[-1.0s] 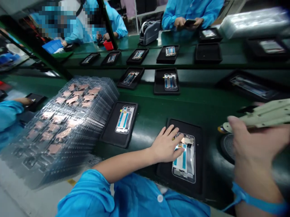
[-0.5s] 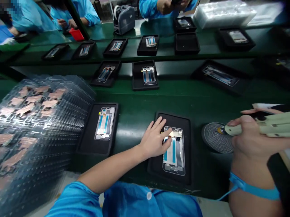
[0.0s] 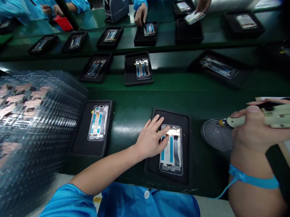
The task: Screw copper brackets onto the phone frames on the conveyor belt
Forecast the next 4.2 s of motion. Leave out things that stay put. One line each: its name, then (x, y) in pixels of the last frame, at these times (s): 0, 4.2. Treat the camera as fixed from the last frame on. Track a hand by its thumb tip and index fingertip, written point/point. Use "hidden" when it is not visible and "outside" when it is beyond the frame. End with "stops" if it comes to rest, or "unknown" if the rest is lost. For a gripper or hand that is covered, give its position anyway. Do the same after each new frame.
pale green electric screwdriver: (267, 118) (221, 125)
black tray with phone frame: (139, 69) (118, 68)
left hand: (167, 137)/(170, 128) (119, 85)/(116, 81)
right hand: (244, 110)/(277, 108) (207, 121)/(212, 115)

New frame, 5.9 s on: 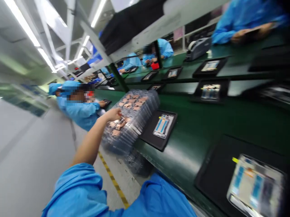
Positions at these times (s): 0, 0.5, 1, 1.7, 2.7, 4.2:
copper bracket: hidden (119, 113) (198, 170) outside (261, 169) (262, 170)
left hand: (123, 116)/(121, 113) (122, 115)/(119, 114) (194, 155)/(187, 165) (265, 160)/(251, 156) (261, 202)/(272, 203) (264, 201)/(271, 191)

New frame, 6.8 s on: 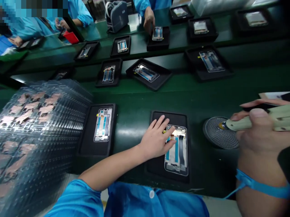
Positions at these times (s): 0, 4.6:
pale green electric screwdriver: (267, 119) (271, 131)
black tray with phone frame: (170, 148) (144, 76)
copper bracket: (179, 132) (143, 68)
left hand: (175, 142)/(174, 128) (132, 72)/(127, 74)
right hand: (247, 111)/(262, 107) (227, 120)/(226, 115)

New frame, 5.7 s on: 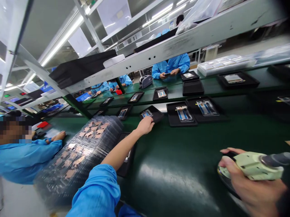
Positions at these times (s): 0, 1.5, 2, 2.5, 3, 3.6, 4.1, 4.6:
pale green electric screwdriver: (251, 165) hidden hidden (181, 143) stops
black tray with phone frame: (150, 115) (160, 179) stops
copper bracket: hidden hidden (73, 151) (143, 184) (192, 158) (178, 166) (175, 168) (175, 169)
left hand: (154, 125)/(153, 123) (82, 149)/(83, 147) (78, 146)/(76, 144) (138, 180)/(141, 179) (181, 178)/(177, 172) (184, 189)/(183, 188) (182, 198)/(181, 197) (179, 197)/(178, 178)

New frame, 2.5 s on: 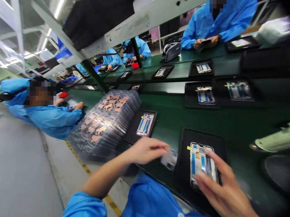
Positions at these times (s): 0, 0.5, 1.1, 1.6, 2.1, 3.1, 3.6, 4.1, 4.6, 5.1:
copper bracket: (169, 159) (232, 144) (206, 148) (200, 149) stops
left hand: (165, 154)/(167, 154) (207, 159)/(201, 153) (212, 170)/(207, 168) (206, 176)/(203, 174) (203, 175)/(203, 158) (201, 155)/(199, 148) (199, 155)/(199, 144) (199, 157)/(200, 146) stops
right hand: (202, 179)/(194, 171) (225, 150)/(223, 145) (216, 152)/(211, 149) (209, 152)/(203, 150) (218, 161)/(201, 148) (215, 165)/(200, 151) stops

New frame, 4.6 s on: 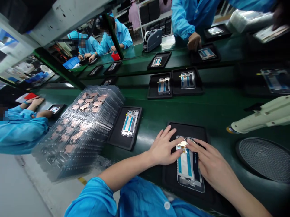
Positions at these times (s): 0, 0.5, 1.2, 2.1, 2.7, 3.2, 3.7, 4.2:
pale green electric screwdriver: (265, 117) (265, 117) (265, 117) outside outside outside outside (216, 128)
copper bracket: (185, 144) (185, 144) (202, 141) stops
left hand: (183, 152)/(184, 139) (183, 152)/(184, 139) (181, 150)/(181, 137) (194, 148)/(196, 137) unknown
right hand: (199, 156)/(186, 145) (199, 155)/(187, 145) (200, 154)/(189, 146) (241, 111)/(248, 112) outside outside outside (223, 126)/(239, 119)

